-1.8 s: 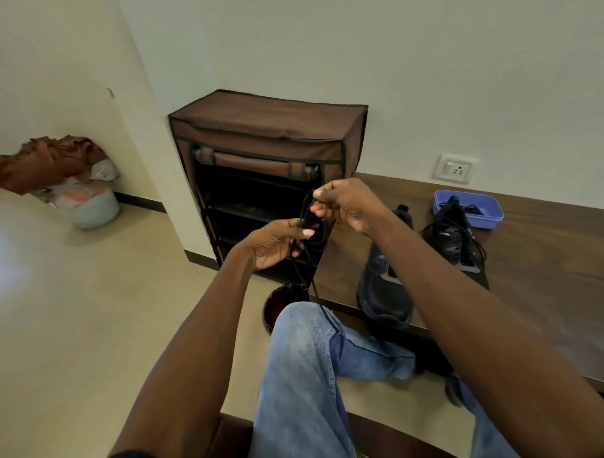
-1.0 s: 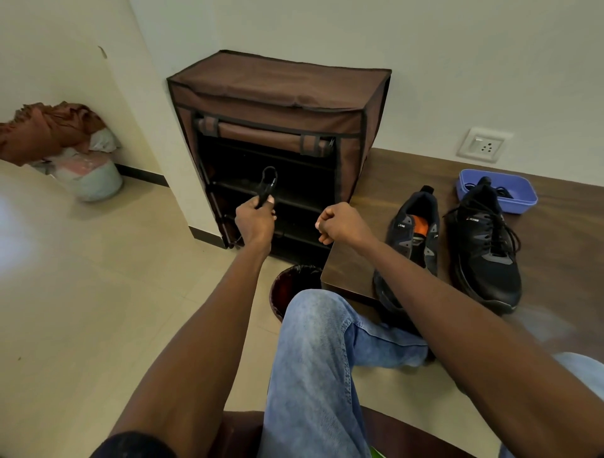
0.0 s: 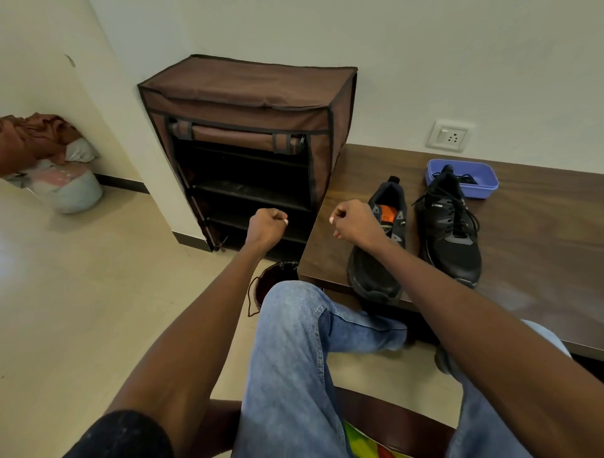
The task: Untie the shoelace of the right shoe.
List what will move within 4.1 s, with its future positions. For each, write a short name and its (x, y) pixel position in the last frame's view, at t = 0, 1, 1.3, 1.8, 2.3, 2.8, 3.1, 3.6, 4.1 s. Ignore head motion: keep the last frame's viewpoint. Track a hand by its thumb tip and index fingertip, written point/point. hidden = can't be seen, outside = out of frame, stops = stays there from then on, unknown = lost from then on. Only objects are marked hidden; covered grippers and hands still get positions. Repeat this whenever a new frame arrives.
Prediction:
black shoelace: (465, 178) (465, 178) (465, 178) (465, 178) (439, 176) (453, 149) (430, 174) (394, 271) (404, 284)
black sneaker with orange insole: (381, 238) (392, 240) (397, 237) (395, 235) (391, 233) stops
left hand: (282, 220)/(287, 218) (413, 250)/(367, 217) (416, 238)/(377, 219) (417, 181)/(407, 179) (423, 165)/(419, 166) (408, 152)/(407, 146) (426, 164)/(408, 149) (388, 254)/(389, 253) (375, 246)/(380, 240)
right hand: (338, 219)/(334, 226) (431, 224)/(481, 203) (417, 233)/(417, 236) (486, 176)/(477, 180) (445, 175)/(447, 178) (465, 150)/(466, 154) (433, 173)/(439, 177) (402, 271)/(406, 268) (421, 261)/(415, 241)

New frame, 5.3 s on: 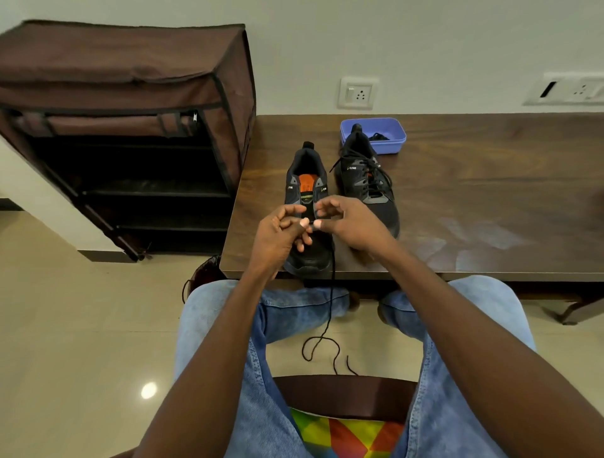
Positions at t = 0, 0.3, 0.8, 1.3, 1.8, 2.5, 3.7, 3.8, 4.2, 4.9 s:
black shoelace: (332, 283) (333, 284) (336, 282) (336, 285) (336, 284) (336, 282) (338, 271) (338, 273) (325, 257) (335, 267)
left hand: (305, 223)/(304, 213) (305, 219)/(305, 209) (303, 219)/(314, 217) (305, 220)/(315, 216) (308, 220)/(316, 217) (314, 219)/(314, 224) (316, 222)/(310, 221) (317, 234)/(309, 242) (306, 331)/(297, 333) (315, 244)/(308, 247)
right hand: (316, 225)/(315, 213) (318, 222)/(317, 223) (336, 218)/(327, 224) (336, 218)/(327, 224) (330, 218)/(320, 221) (313, 210)/(322, 213) (311, 203)/(325, 204) stops

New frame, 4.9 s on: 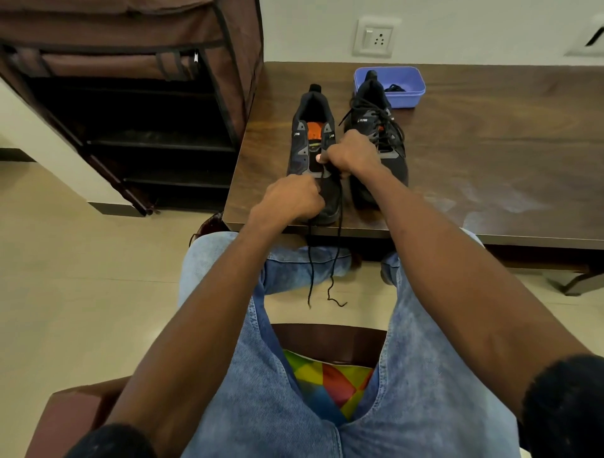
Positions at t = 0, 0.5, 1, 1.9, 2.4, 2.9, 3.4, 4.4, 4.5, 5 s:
black shoelace: (338, 222) (318, 205) (340, 219) (315, 158) (321, 160) (316, 163) (308, 173) stops
left hand: (318, 198)/(311, 201) (305, 275)/(293, 279) (323, 193)/(309, 193) (287, 169)/(288, 171) (294, 172)/(296, 174) (291, 172)/(294, 173) (296, 171)/(297, 173) (293, 165)/(295, 160) (294, 166)/(296, 161) (294, 170)/(295, 162)
right hand: (315, 155)/(332, 156) (318, 155)/(334, 158) (319, 158)/(332, 162) (348, 147)/(339, 149) (359, 146)/(351, 150) (338, 156)/(333, 163) (321, 168)/(317, 172) (328, 162)/(319, 162) (325, 163)/(316, 163) (311, 171)/(305, 175)

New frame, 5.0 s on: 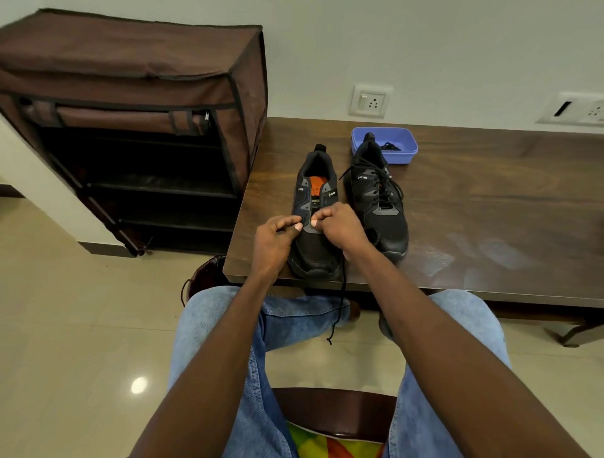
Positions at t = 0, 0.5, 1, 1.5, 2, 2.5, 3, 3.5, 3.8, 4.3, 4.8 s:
black shoelace: (308, 225) (307, 223) (313, 218) (318, 231) (314, 229) (316, 229) (313, 228) (311, 228) (312, 229) (316, 227) (316, 238)
left hand: (297, 225)/(298, 216) (297, 226)/(298, 218) (300, 221)/(301, 217) (291, 264)/(293, 266) (282, 265)/(286, 268) (315, 287)/(307, 290) (305, 240)/(291, 252) (292, 245)/(288, 248) (292, 250)/(287, 252) (291, 230)/(290, 232) (313, 251)/(326, 248)
right hand: (314, 226)/(308, 230) (310, 221)/(311, 225) (316, 212)/(308, 209) (324, 202)/(330, 180) (318, 201)/(333, 175) (315, 203)/(330, 177) (314, 203)/(329, 176) (315, 202)/(330, 177) (315, 201)/(332, 180) (332, 241)/(338, 241) (327, 218)/(319, 215)

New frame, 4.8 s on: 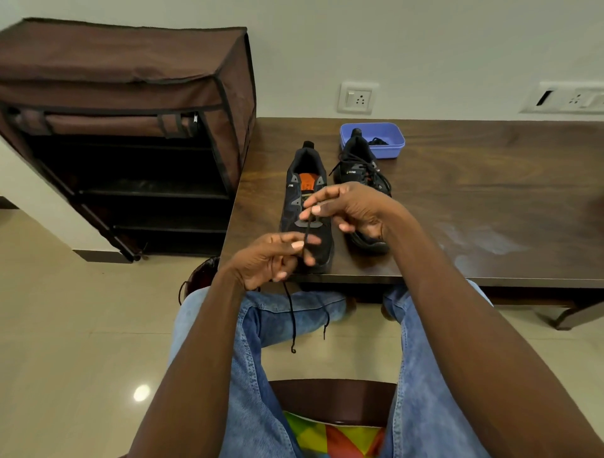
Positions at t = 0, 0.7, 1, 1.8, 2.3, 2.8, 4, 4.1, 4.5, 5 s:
black shoelace: (307, 231) (288, 237) (305, 214) (293, 223) (294, 219) (300, 216) (299, 215) (301, 215) (283, 209) (284, 204)
left hand: (305, 244)/(317, 241) (286, 218)/(285, 221) (271, 215)/(272, 214) (289, 219)/(290, 221) (290, 215)/(286, 211) (288, 212)/(292, 208) (293, 211)/(295, 204) (290, 207)/(292, 206) (201, 215)/(191, 211) (232, 197)/(230, 191)
right hand: (317, 212)/(309, 209) (305, 225)/(304, 229) (367, 201)/(376, 195) (300, 219)/(300, 203) (299, 218)/(294, 215) (318, 208)/(314, 209) (307, 211)/(299, 218) (311, 200)/(300, 203) (327, 197)/(310, 196) (330, 192)/(311, 196)

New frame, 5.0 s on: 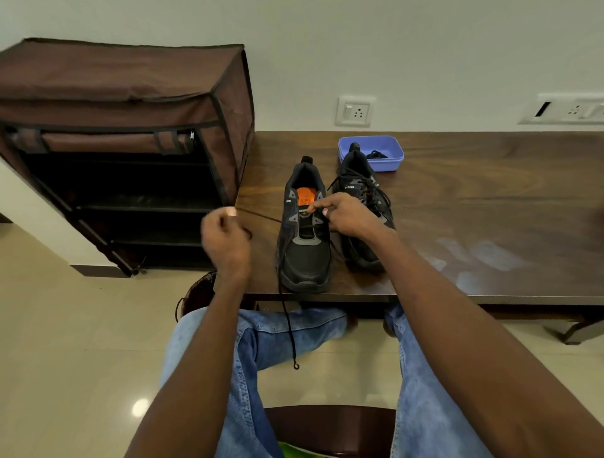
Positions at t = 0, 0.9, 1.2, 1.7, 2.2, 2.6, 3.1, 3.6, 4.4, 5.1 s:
black shoelace: (281, 222) (281, 227) (286, 240) (279, 247) (286, 263) (288, 262) (301, 219) (287, 220) (292, 228) (301, 222)
left hand: (228, 215)/(226, 209) (221, 220)/(209, 210) (282, 229)/(287, 226) (271, 232)/(266, 231) (288, 254)/(282, 263) (287, 249)/(286, 256) (262, 241)/(260, 243) (231, 231)/(237, 227) (294, 230)/(293, 216) (306, 219)/(310, 215)
right hand: (328, 208)/(309, 212) (313, 211)/(307, 213) (311, 215)/(306, 216) (311, 217)/(306, 205) (295, 262)/(299, 265) (283, 269)/(295, 270) (337, 202)/(331, 211) (347, 216)/(333, 219) (317, 223)/(317, 223) (323, 220)/(322, 218)

